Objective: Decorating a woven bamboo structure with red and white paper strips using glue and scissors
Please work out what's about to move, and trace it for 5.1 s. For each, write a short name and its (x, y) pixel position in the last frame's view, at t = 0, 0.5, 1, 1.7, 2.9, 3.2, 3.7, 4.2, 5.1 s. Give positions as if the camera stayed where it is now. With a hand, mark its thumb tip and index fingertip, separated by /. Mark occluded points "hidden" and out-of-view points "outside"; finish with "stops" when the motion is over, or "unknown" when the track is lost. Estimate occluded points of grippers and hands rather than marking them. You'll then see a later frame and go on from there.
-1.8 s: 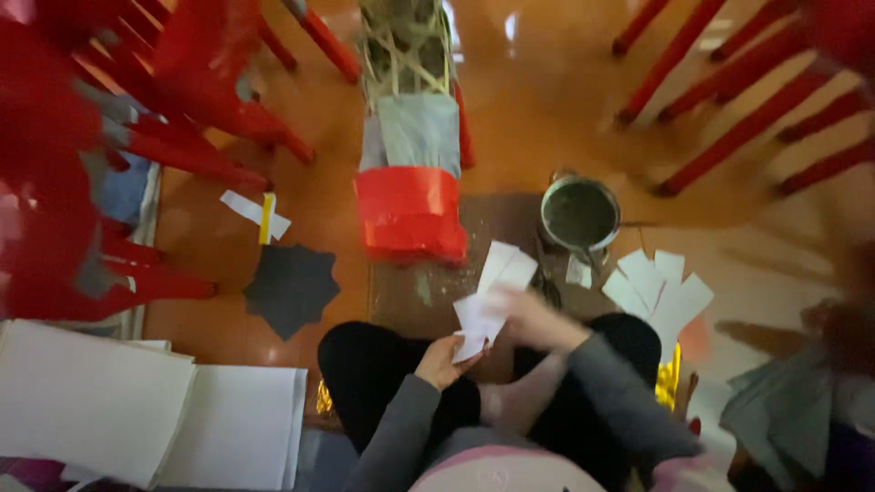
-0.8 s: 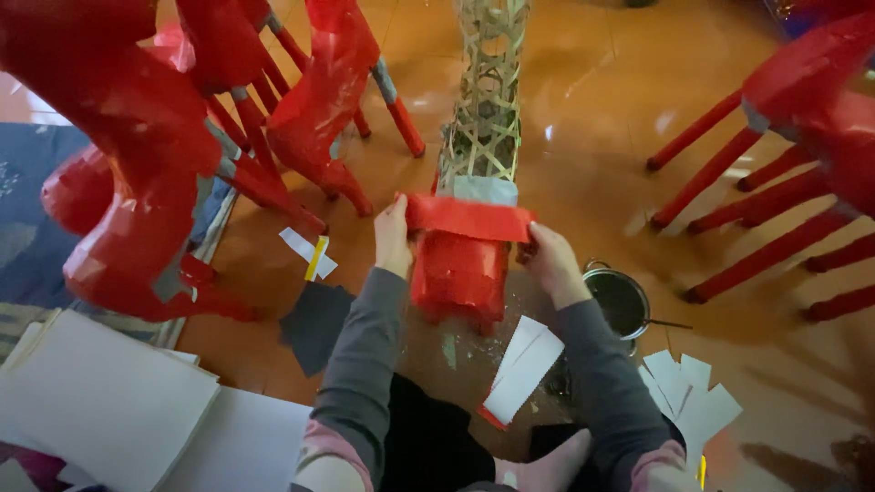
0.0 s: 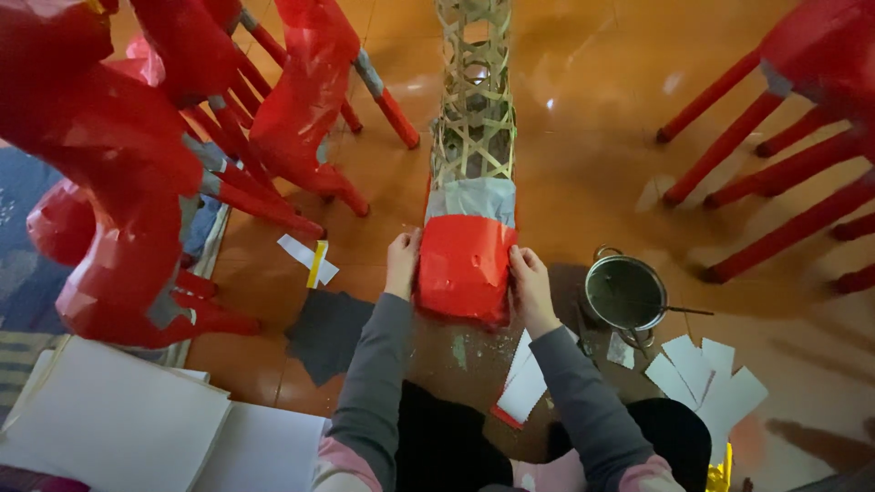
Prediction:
stack of white and red paper strips: (522, 383) (522, 383) (522, 383) (522, 383) (536, 351) stops
thin glue spreading stick: (636, 340) (636, 340) (636, 340) (636, 340) (636, 340) (621, 298) (601, 332) (576, 363) (559, 438)
left hand: (420, 230)/(422, 246) (420, 227)/(432, 239) (405, 243)/(409, 226) (416, 251)/(437, 254) (523, 404)/(499, 390) (509, 398)/(502, 397) (509, 398)/(503, 396) (514, 389)/(509, 381) (512, 378)/(509, 384)
right hand: (513, 245)/(510, 259) (510, 248)/(510, 259) (521, 254)/(533, 237) (501, 271)/(499, 249) (594, 352)/(590, 340) (636, 334)/(633, 317) (607, 352)/(603, 349) (588, 376)/(583, 365) (571, 469)/(566, 453)

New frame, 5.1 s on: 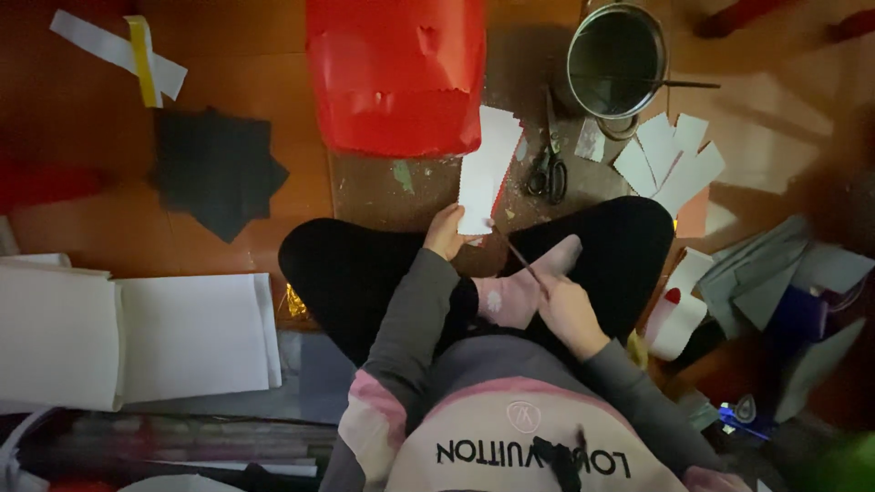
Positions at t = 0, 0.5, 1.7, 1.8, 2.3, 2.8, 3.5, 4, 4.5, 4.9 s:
red paper strip with white back: (485, 172) (488, 175) (481, 190) (484, 192) (484, 196) outside outside outside outside outside
stack of white and red paper strips: (495, 172) (497, 170) (461, 194) stops
thin glue spreading stick: (518, 256) (510, 182) (606, 137) stops
left hand: (465, 199)/(460, 201) (466, 208)/(466, 203) (461, 218)/(465, 210) (457, 215)/(461, 208) (454, 209)/(456, 203) outside outside outside outside outside
right hand: (534, 295)/(528, 277) (533, 241)/(525, 209) (566, 169)/(560, 160) (508, 219)/(492, 213) (470, 192)/(467, 158) outside outside outside outside outside

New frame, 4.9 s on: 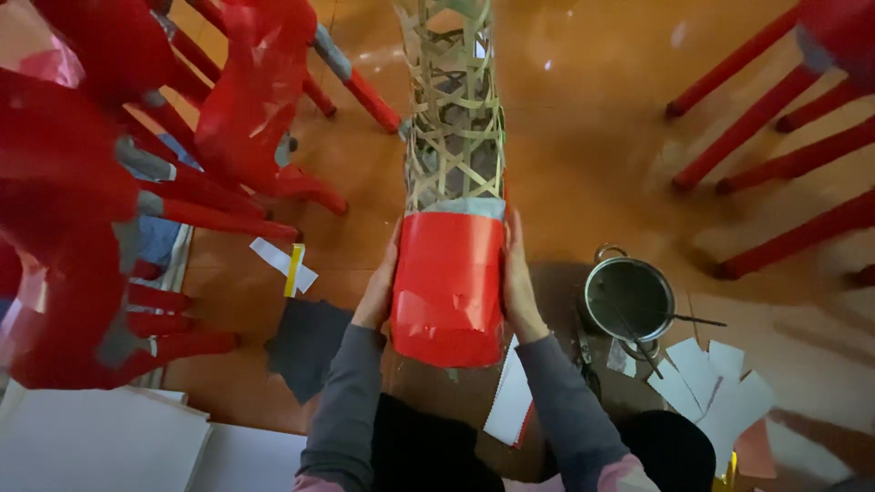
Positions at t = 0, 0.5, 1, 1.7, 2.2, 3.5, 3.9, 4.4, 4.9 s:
red paper strip with white back: (453, 235) (463, 230) (471, 263) stops
stack of white and red paper strips: (513, 396) (513, 396) (513, 396) (520, 385) (529, 386) (535, 377) stops
thin glue spreading stick: (648, 359) (648, 359) (648, 359) (648, 359) (610, 345) (549, 431) (546, 469) (543, 357) (539, 352)
left hand: (396, 244)/(402, 222) (401, 243)/(409, 231) (362, 250)/(393, 245) (502, 429)/(487, 412) (497, 414)/(490, 399) (511, 401)/(514, 397) (511, 395)/(505, 393) (514, 400)/(510, 395) (503, 433)/(517, 413)
right hand: (516, 251)/(521, 215) (497, 253)/(517, 216) (520, 296)/(547, 255) (552, 359)/(550, 331) (611, 373)/(617, 359) (580, 483)/(574, 457) outside (562, 410)/(554, 385) (554, 400)/(548, 374)

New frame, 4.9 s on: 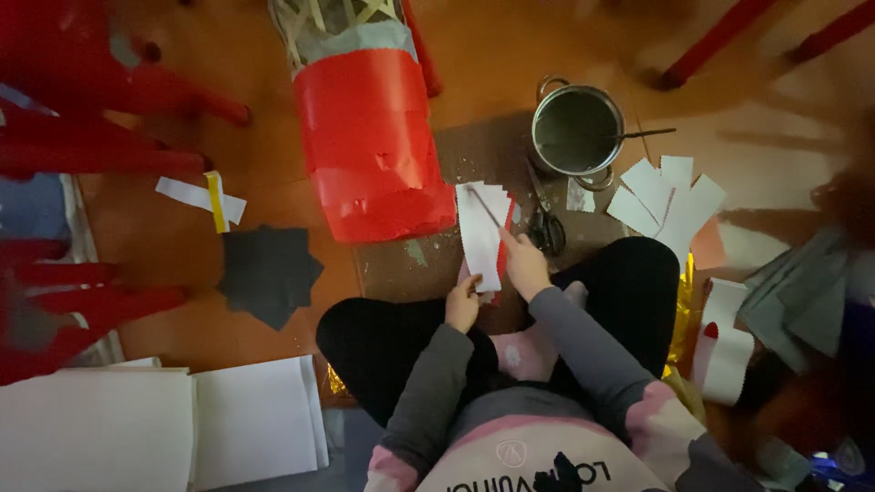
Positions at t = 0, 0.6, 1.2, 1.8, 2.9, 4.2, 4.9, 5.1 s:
red paper strip with white back: (479, 238) (478, 250) (423, 223) (306, 66) (298, 56) (316, 30) stops
stack of white and red paper strips: (487, 236) (470, 254) (470, 254) (470, 254) (470, 254) (462, 230) (478, 233) (474, 233)
thin glue spreading stick: (487, 210) (561, 173) (573, 182) (584, 191) (584, 191) (528, 140) (540, 171) (540, 170)
left hand: (472, 296)/(481, 275) (473, 287)/(475, 277) (385, 223)/(381, 216) (237, 74)/(260, 84) (244, 89)/(262, 65) (458, 276)/(441, 267) (465, 270)/(458, 266) (469, 269)/(463, 258)
right hand: (510, 251)/(500, 229) (569, 209)/(563, 185) (493, 200)/(488, 190) (397, 45)/(395, 58) (397, 66)/(401, 32) (532, 181)/(530, 171) (548, 188)/(546, 182) (556, 191)/(548, 188)

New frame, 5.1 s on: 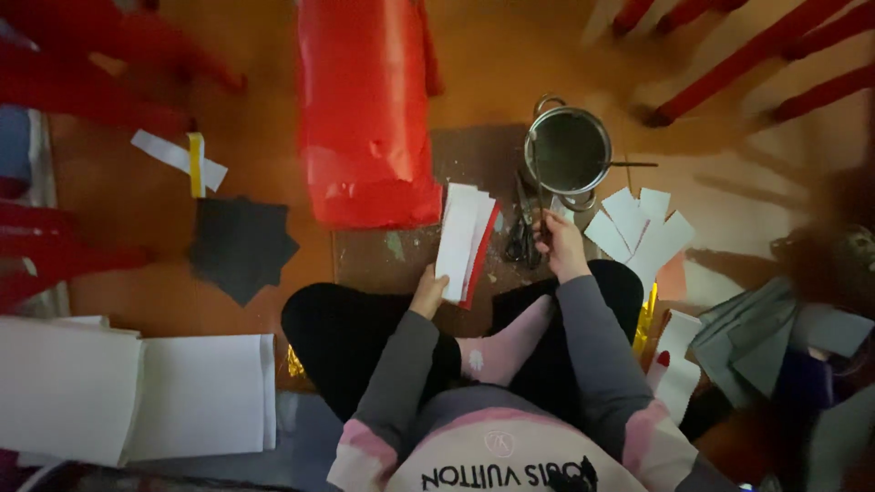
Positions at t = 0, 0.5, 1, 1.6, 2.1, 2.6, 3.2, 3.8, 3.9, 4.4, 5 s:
red paper strip with white back: (457, 243) (461, 249) (466, 248) (461, 247) (457, 239) (462, 241) (456, 246) (450, 268) (434, 256) (352, 40) (572, 276)
stack of white and red paper strips: (468, 246) (464, 248) (469, 244) (466, 237) (466, 236) (471, 241) (455, 230) stops
thin glue spreading stick: (539, 191) (473, 225) (478, 302) (477, 241) (477, 214) (480, 217) (575, 216) stops
left hand: (449, 277)/(444, 264) (456, 269)/(450, 263) (458, 271)/(458, 272) (457, 266)/(457, 269) (452, 268)/(454, 271) (455, 269)/(445, 270) (449, 278)/(450, 277) (427, 280)/(428, 270) (393, 262)/(391, 251) (234, 35)/(246, 25) (493, 303)/(507, 302)
right hand: (548, 214)/(541, 209) (503, 258)/(491, 236) (509, 342)/(498, 322) (508, 282)/(499, 267) (489, 262)/(490, 240) (495, 269)/(493, 241) (501, 251)/(496, 241) (461, 259)/(453, 247) (473, 236)/(468, 230) outside/(453, 10) (621, 277)/(624, 272)

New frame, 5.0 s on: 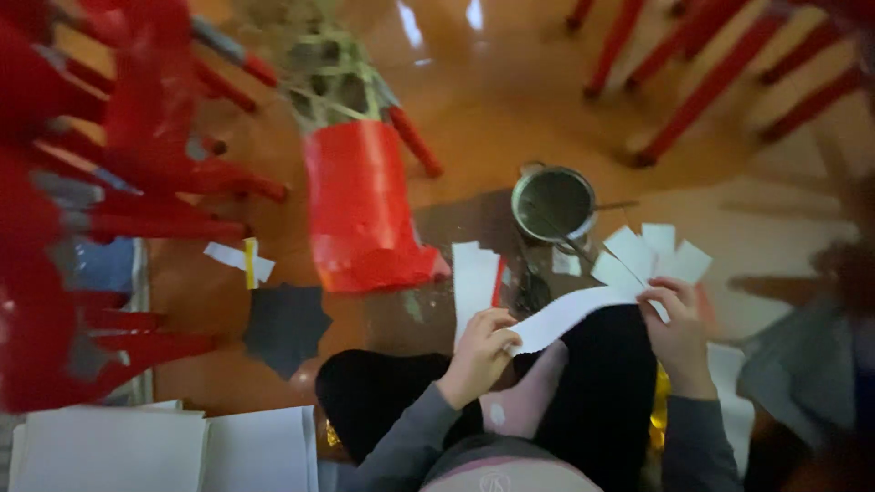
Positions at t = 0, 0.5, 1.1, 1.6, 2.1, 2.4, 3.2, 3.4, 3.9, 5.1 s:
red paper strip with white back: (571, 309) (591, 349) (603, 362) stops
grey paper sheet: (807, 383) (807, 383) (807, 383) (787, 308) (798, 310) (792, 316) (769, 298) (801, 321) (815, 315) (736, 312)
left hand: (506, 346)/(514, 342) (532, 348)/(538, 351) (521, 350)/(541, 331) (514, 353)/(525, 335) (520, 352)/(529, 336) (522, 349)/(530, 335) (527, 345)/(532, 331) (530, 340)/(538, 327) (554, 339)/(539, 341) (456, 369)/(457, 358)
right hand: (636, 303)/(636, 298) (659, 384)/(659, 367) (733, 353)/(748, 340) (781, 340)/(817, 325) (848, 351)/outside (856, 353)/outside (764, 342)/(777, 335) (864, 355)/outside (864, 330)/outside (563, 280)/(567, 281)

